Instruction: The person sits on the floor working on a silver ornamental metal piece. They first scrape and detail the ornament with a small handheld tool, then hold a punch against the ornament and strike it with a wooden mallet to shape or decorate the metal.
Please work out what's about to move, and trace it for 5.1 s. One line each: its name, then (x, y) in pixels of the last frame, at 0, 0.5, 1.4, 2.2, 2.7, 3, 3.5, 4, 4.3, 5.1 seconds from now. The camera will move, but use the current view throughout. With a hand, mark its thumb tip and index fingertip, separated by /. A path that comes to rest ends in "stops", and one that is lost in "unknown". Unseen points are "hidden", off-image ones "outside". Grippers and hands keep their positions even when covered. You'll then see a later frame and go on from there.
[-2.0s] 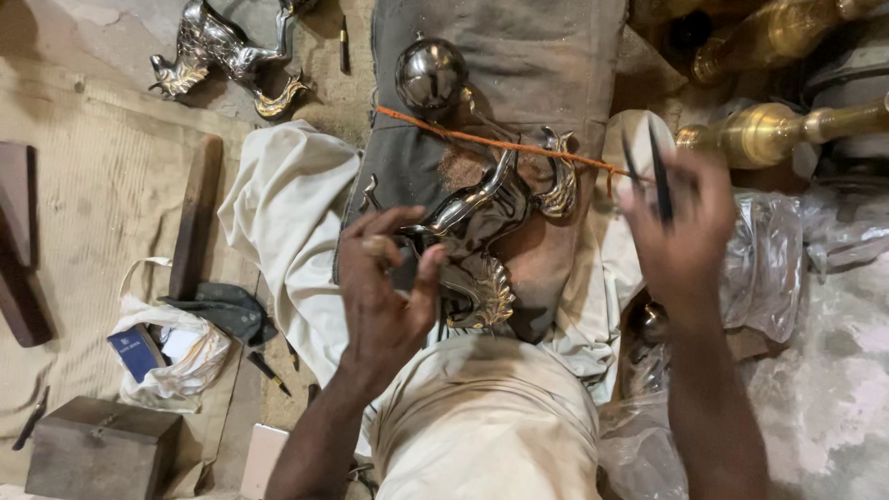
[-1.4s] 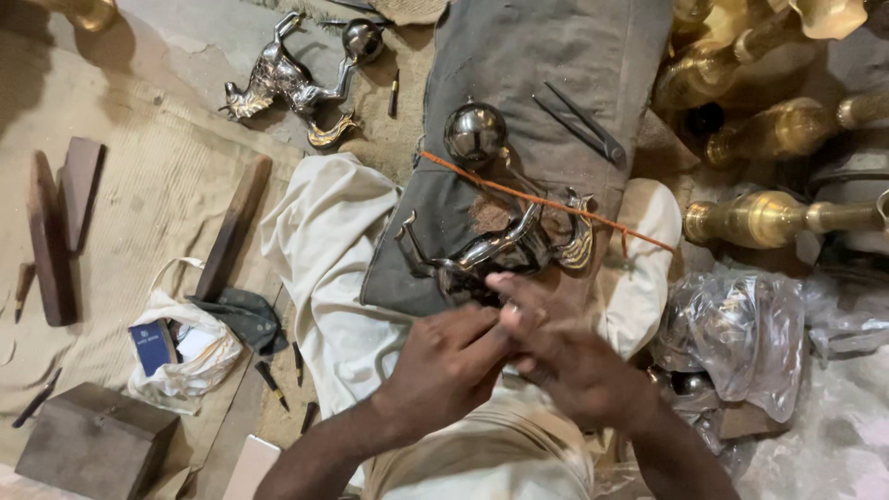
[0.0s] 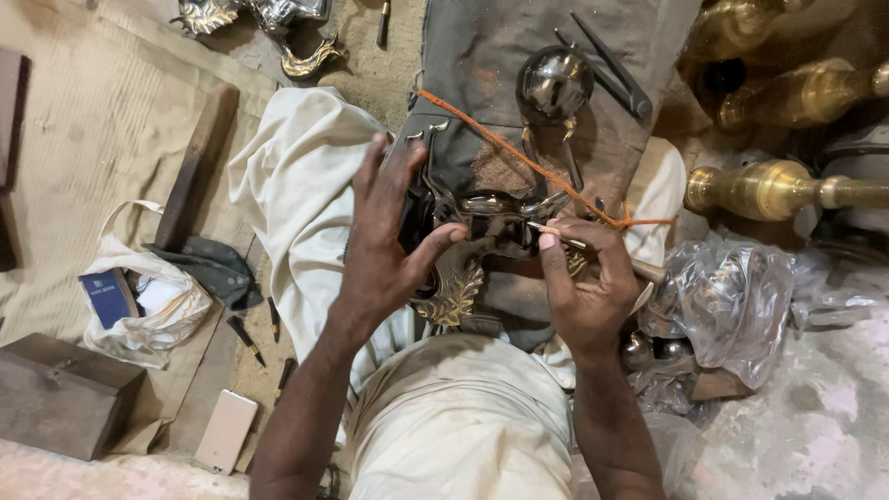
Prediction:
wooden-handled engraving tool: (600, 251) (593, 261) (587, 256) (585, 261) (587, 265) (586, 266) (585, 259) (605, 271) (601, 262) (601, 264)
left hand: (466, 234)/(418, 147) (460, 238)/(412, 159) (454, 249)/(406, 171) (449, 248)/(401, 170) (447, 246)/(400, 169) (447, 248)/(399, 170) (445, 248)/(396, 172) (449, 248)/(401, 171) (456, 248)/(407, 172) (456, 250)/(407, 172)
right hand: (549, 237)/(561, 228) (540, 244)/(553, 236) (535, 242)/(551, 236) (530, 249)/(542, 246) (531, 255)/(545, 253) (530, 261)/(544, 259) (532, 273)/(538, 259) (543, 257)/(558, 248) (542, 244)/(558, 240) (541, 254)/(548, 248)

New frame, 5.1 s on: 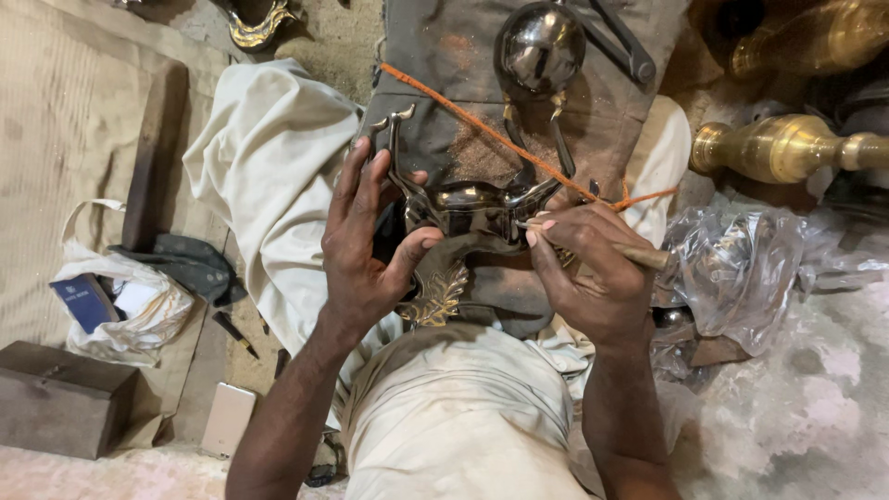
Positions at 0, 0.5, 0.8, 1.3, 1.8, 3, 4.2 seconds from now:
wooden-handled engraving tool: (597, 244) (595, 253) (593, 263) (582, 279) (583, 262) (584, 243) (583, 245)
right hand: (533, 234)/(540, 230) (531, 240)/(538, 242) (527, 245)/(538, 243) (523, 252)/(540, 249) (525, 238)/(540, 234) (529, 228)/(541, 226) (525, 249)/(531, 245)

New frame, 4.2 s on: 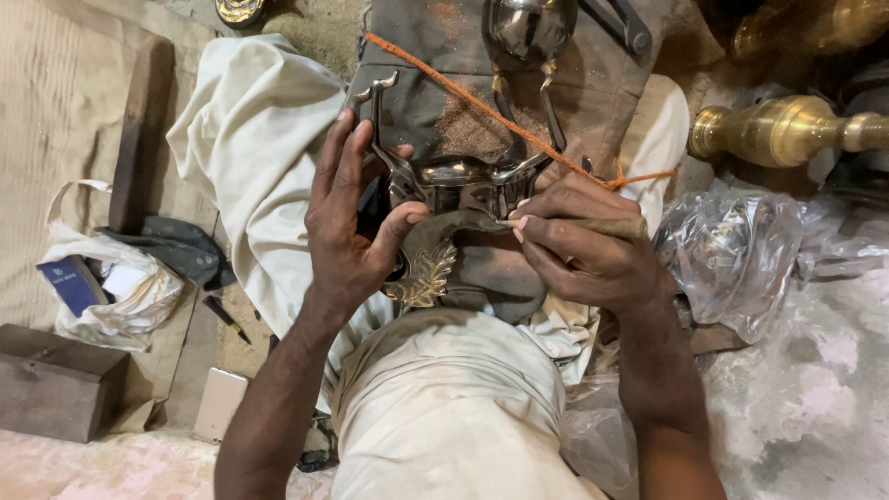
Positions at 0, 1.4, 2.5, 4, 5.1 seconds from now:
wooden-handled engraving tool: (576, 226) (588, 212) (578, 249) (593, 291) hidden
black metal dividers: (614, 19) (614, 19) (614, 19) (614, 19) outside
right hand: (517, 232)/(523, 226) (521, 209)/(529, 208) (516, 231)/(533, 231) (539, 280)/(565, 254) (589, 24)/outside

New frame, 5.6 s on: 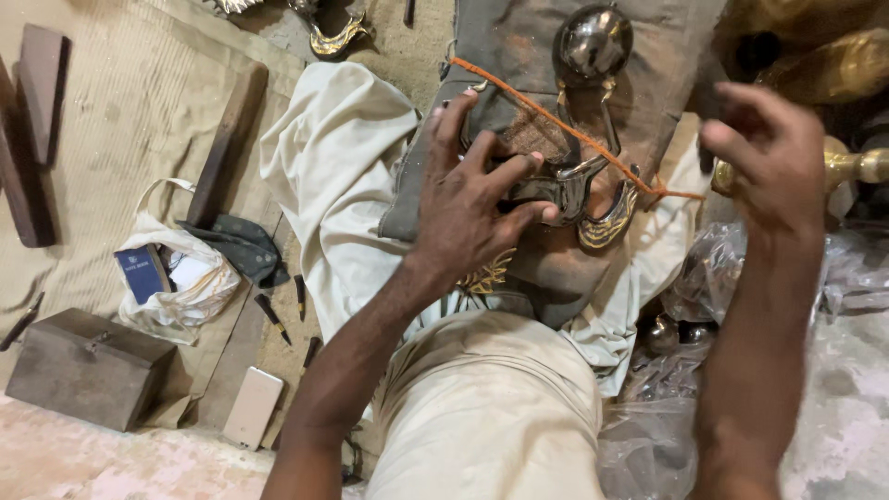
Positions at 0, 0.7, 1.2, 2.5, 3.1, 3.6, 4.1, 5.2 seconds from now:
silver horse figurine on a ball: (542, 186) (558, 177) (559, 178) (562, 179) (558, 180) (557, 180) (558, 176) (559, 169)
black metal dividers: (743, 122) (635, 247) (598, 241) (600, 232) (583, 197) (575, 201) (576, 201) (586, 191)
left hand: (558, 217)/(532, 164) (570, 218)/(531, 144) (560, 221)/(523, 154) (569, 219)/(531, 159) (565, 220)/(536, 162) (563, 218)/(536, 159) (563, 217)/(537, 159) (563, 212)/(567, 185)
right hand: (700, 131)/(714, 96) (617, 267)/(641, 223) (587, 261)/(604, 212) (585, 269)/(596, 220) (604, 230)/(601, 197) (608, 228)/(606, 203) (604, 226)/(608, 207) (584, 221)/(614, 205)

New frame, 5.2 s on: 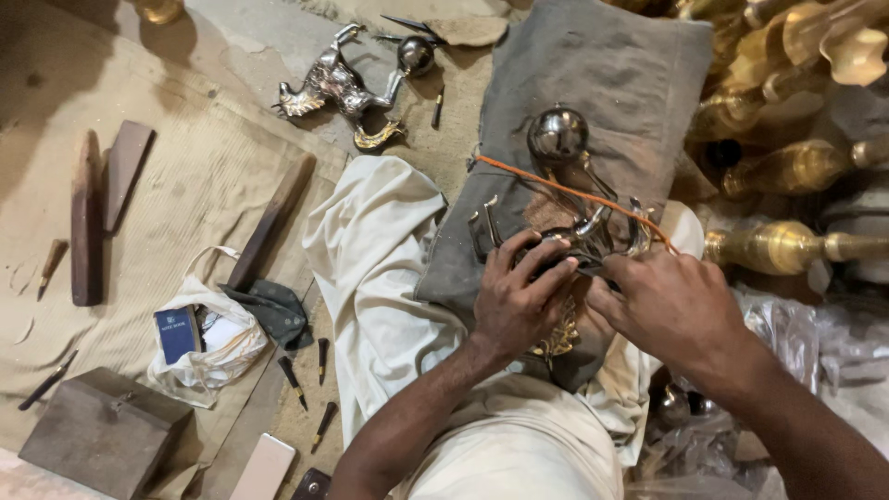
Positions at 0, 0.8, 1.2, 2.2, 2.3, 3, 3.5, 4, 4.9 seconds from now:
black metal dividers: (590, 265) (594, 273) hidden hidden hidden (599, 296) (594, 295) (594, 293) (579, 329)
left hand: (570, 284)/(573, 260) (562, 283)/(567, 260) (557, 280)/(562, 260) (565, 312)/(546, 240) (565, 316)/(549, 242) (544, 308)/(557, 257) (541, 310)/(548, 254) (540, 305)/(541, 248) (544, 316)/(520, 244)
right hand: (590, 292)/(615, 278) (595, 276)/(619, 289) (595, 270)/(621, 285) (576, 324)/(575, 298) (578, 335)/(579, 310) (627, 341)/(591, 317) (642, 342)/(592, 311) (640, 321)/(585, 305) (574, 345)/(576, 309)

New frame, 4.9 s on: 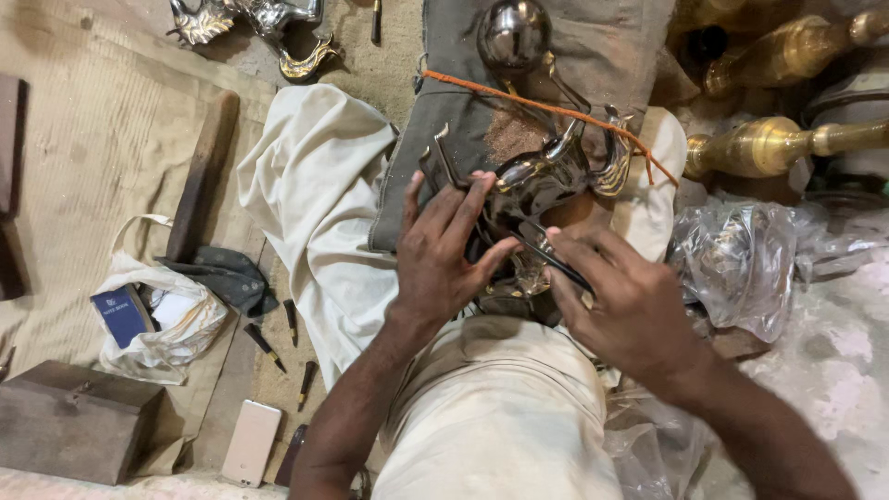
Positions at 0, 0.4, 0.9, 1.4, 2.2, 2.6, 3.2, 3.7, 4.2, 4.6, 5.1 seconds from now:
black metal dividers: (556, 258) (559, 280) (565, 274) (565, 275) hidden hidden (532, 250) (528, 250) (532, 247) (531, 262) (529, 282)
left hand: (519, 248)/(486, 172) (525, 263)/(489, 201) (524, 265)/(491, 206) (526, 265)/(492, 205) (523, 262)/(483, 199) (511, 247)/(489, 191) (521, 246)/(490, 192) (519, 250)/(507, 219) (517, 255)/(513, 241) (513, 249)/(507, 242) (508, 267)/(483, 252)
right hand: (551, 275)/(551, 238) (555, 300)/(563, 262) (559, 296)/(563, 259) (558, 294)/(566, 259) (533, 288)/(562, 271) (539, 286)/(549, 274) (554, 274)/(540, 224) (536, 279)/(554, 265) (555, 269)/(549, 253) (538, 264)/(547, 238) (542, 331)/(517, 267)

